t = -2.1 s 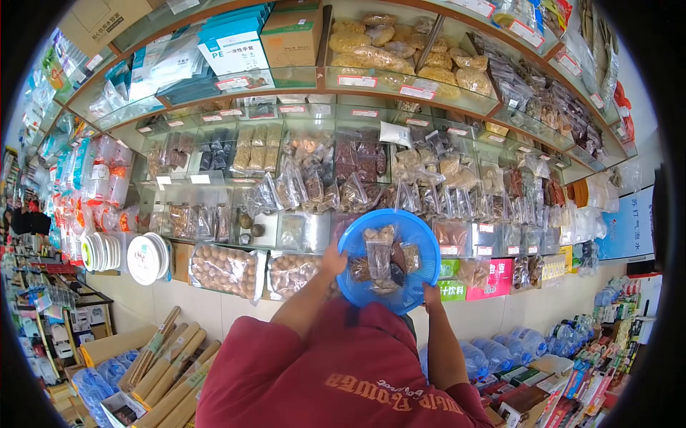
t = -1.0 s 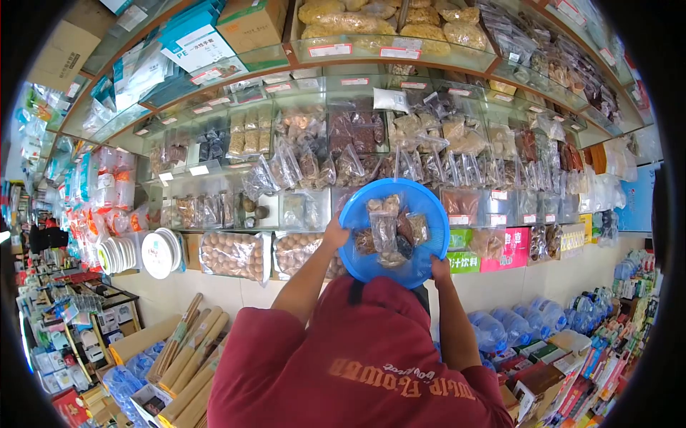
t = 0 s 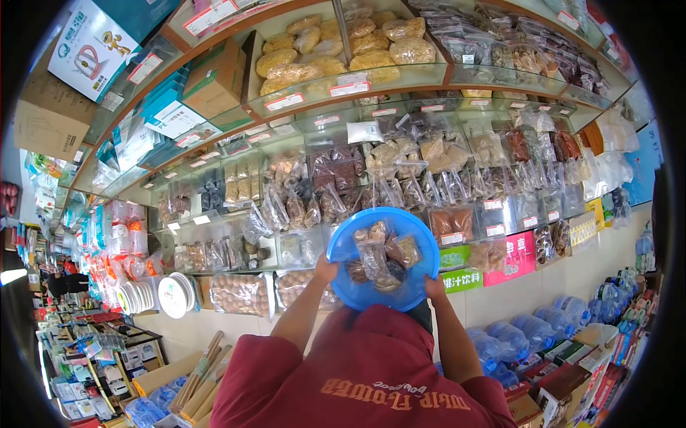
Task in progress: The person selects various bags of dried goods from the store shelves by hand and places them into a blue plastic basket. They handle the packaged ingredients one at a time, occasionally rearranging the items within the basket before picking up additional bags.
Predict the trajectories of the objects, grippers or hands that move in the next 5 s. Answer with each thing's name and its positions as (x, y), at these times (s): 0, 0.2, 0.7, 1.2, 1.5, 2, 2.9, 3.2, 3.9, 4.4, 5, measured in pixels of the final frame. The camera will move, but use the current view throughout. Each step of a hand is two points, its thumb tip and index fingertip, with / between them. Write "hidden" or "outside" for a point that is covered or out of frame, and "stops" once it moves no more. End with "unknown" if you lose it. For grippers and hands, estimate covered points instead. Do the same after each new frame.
blue plastic basket: (383, 260) (383, 260) (417, 260) (437, 254) (441, 251) (438, 252) (443, 247) (444, 252) (444, 269) (443, 269) (401, 301)
clear bag of round tan slices: (370, 233) (371, 233) (416, 235) (441, 227) (444, 224) (445, 223) (450, 222) (451, 226) (447, 243) (446, 249) (396, 283)
small clear bag of greenish-tan spice: hidden hidden hidden hidden (398, 152) (398, 149) (431, 232) (429, 275) (431, 293) (425, 291) (391, 319)
left hand: (337, 262)/(337, 250) (338, 263)/(337, 251) (364, 277)/(358, 272) (386, 228)/(383, 227) (387, 169)/(383, 161) (392, 157)/(378, 144) (425, 235)/(411, 223) (423, 303)/(416, 271) (362, 359)/(357, 356) (363, 370)/(360, 370) (353, 400)/(352, 399)
right hand: (424, 275)/(424, 274) (424, 275)/(423, 275) (444, 293)/(442, 290) (459, 292)/(457, 291) (464, 288)/(461, 288) (458, 290)/(455, 288) (458, 289)/(456, 289) (460, 291)/(456, 294) (463, 306)/(461, 302) (457, 308)/(456, 302) (425, 336)/(423, 328)

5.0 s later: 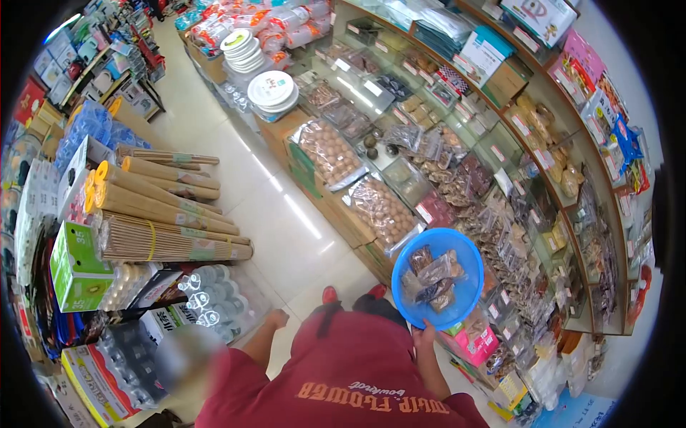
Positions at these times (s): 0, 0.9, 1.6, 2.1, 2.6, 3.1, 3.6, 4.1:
blue plastic basket: (437, 278) (336, 141) (319, 136) (320, 140) (321, 139) stops
clear bag of round tan slices: (450, 263) (345, 124) (321, 118) (325, 122) (330, 123) (334, 120) (333, 110) (341, 115)
small clear bag of greenish-tan spice: (413, 285) (317, 158) (308, 155) (301, 158) (301, 152) (304, 144) stops
left hand: (288, 319)/(286, 318) (263, 292)/(256, 284) (239, 244)/(239, 247) (218, 175)/(218, 182) (233, 174)/(233, 176) (238, 137)/(239, 138) (328, 100)/(326, 102) (336, 111)/(333, 113)
right hand: (425, 318)/(424, 312) (346, 176)/(347, 174) (339, 160)/(340, 161) (330, 164)/(332, 166) (323, 166)/(327, 168) (329, 164)/(331, 166) stops

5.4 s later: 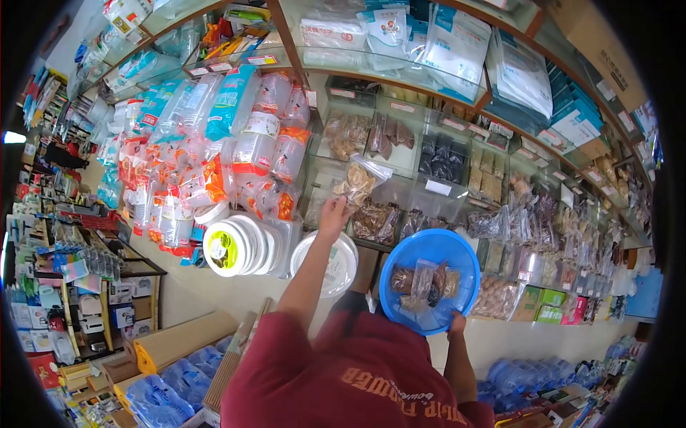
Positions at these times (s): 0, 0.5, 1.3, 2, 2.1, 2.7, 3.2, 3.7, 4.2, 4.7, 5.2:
blue plastic basket: (430, 280) (432, 281) (433, 281) (431, 277) (431, 277) (431, 278) (433, 280) (440, 284) (444, 283) (428, 275) (430, 276)
clear bag of round tan slices: (361, 181) (397, 196) (412, 207) (406, 215) (392, 218) (347, 142) stops
left hand: (342, 198)/(344, 197) (370, 205)/(370, 190) (389, 214)/(379, 192) (374, 216)/(392, 215) (368, 220)/(382, 219) (332, 152)/(341, 152) (385, 256)/(384, 253) (393, 267)/(384, 244) (404, 247)/(404, 227) (399, 245)/(399, 234) (398, 246)/(399, 238)
right hand: (452, 311)/(451, 311) (450, 313)/(448, 312) (449, 313)/(447, 312) (460, 307)/(452, 307) (466, 309)/(454, 304) (462, 319)/(453, 318) (460, 317)/(454, 316) (458, 308)/(463, 311) (477, 283)/(479, 285) (471, 285)/(470, 286) (468, 290)/(477, 286)

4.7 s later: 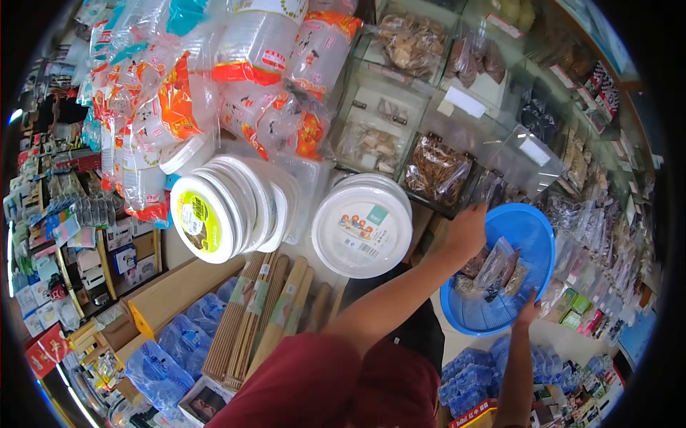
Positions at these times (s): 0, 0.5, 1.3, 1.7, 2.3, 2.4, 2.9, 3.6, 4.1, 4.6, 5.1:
small clear bag of greenish-tan spice: (468, 288) (472, 290) (473, 296) (475, 299) (479, 299) (480, 299) (481, 300) (482, 298) (481, 298) (479, 297) (472, 291)

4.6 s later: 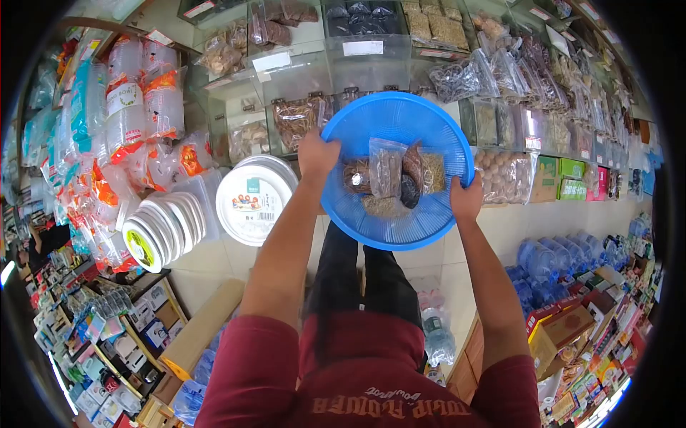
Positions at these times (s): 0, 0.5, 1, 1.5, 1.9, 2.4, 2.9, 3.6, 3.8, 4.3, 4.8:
small clear bag of greenish-tan spice: (386, 208) (383, 205) (389, 209) (397, 214) (405, 219) hidden hidden hidden hidden hidden hidden
small zip bag of pale root slices: hidden hidden hidden hidden hidden (393, 213) (382, 201) (353, 211) (343, 209) (346, 222) (324, 222)
left hand: (333, 142)/(326, 136) (331, 140)/(325, 136) (364, 201)/(369, 194) (385, 223)/(385, 223) (394, 241)/(393, 240) (377, 240)/(381, 228) (370, 249)/(369, 236) (318, 251)/(325, 234) (311, 246)/(314, 232) (308, 266)/(316, 252) (286, 268)/(297, 242)
right hand: (457, 177)/(466, 174) (455, 173)/(466, 170) (451, 176)/(466, 175) (451, 196)/(458, 194) (455, 217)/(464, 208) (429, 255)/(422, 240) (401, 244)/(405, 231) (348, 256)/(349, 244) (339, 257)/(341, 246) (339, 254)/(335, 244) (313, 253)/(312, 246)

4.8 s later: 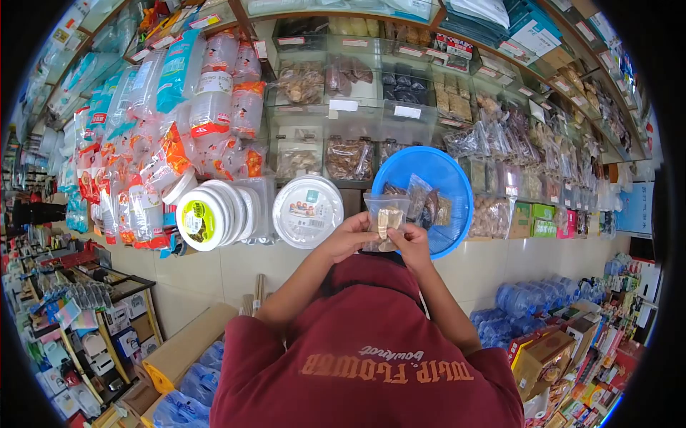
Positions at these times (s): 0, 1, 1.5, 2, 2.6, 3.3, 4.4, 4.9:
blue plastic basket: (421, 202) (421, 202) (421, 202) (421, 202) (421, 202) (423, 203) (426, 204) (470, 208)
small clear bag of greenish-tan spice: hidden (403, 228) (411, 228) (409, 230) (426, 232) (470, 247) (510, 280) (535, 302)
small zip bag of pale root slices: (385, 220) (300, 151) (305, 152) (305, 152) (305, 152) (305, 152) hidden hidden
left hand: (379, 234)/(386, 219) (302, 158)/(303, 154) (359, 239)/(360, 236) (385, 246)/(386, 241) (412, 228)/(409, 215) (449, 237)/(446, 222) (424, 249)/(423, 234) (455, 249)/(460, 237)
right hand: (390, 231)/(387, 228) (402, 240)/(405, 226) (421, 230)/(423, 227) (420, 231)/(420, 231) (441, 232)/(443, 232) (467, 249)/(463, 236) (515, 281)/(511, 275) (538, 302)/(535, 296)

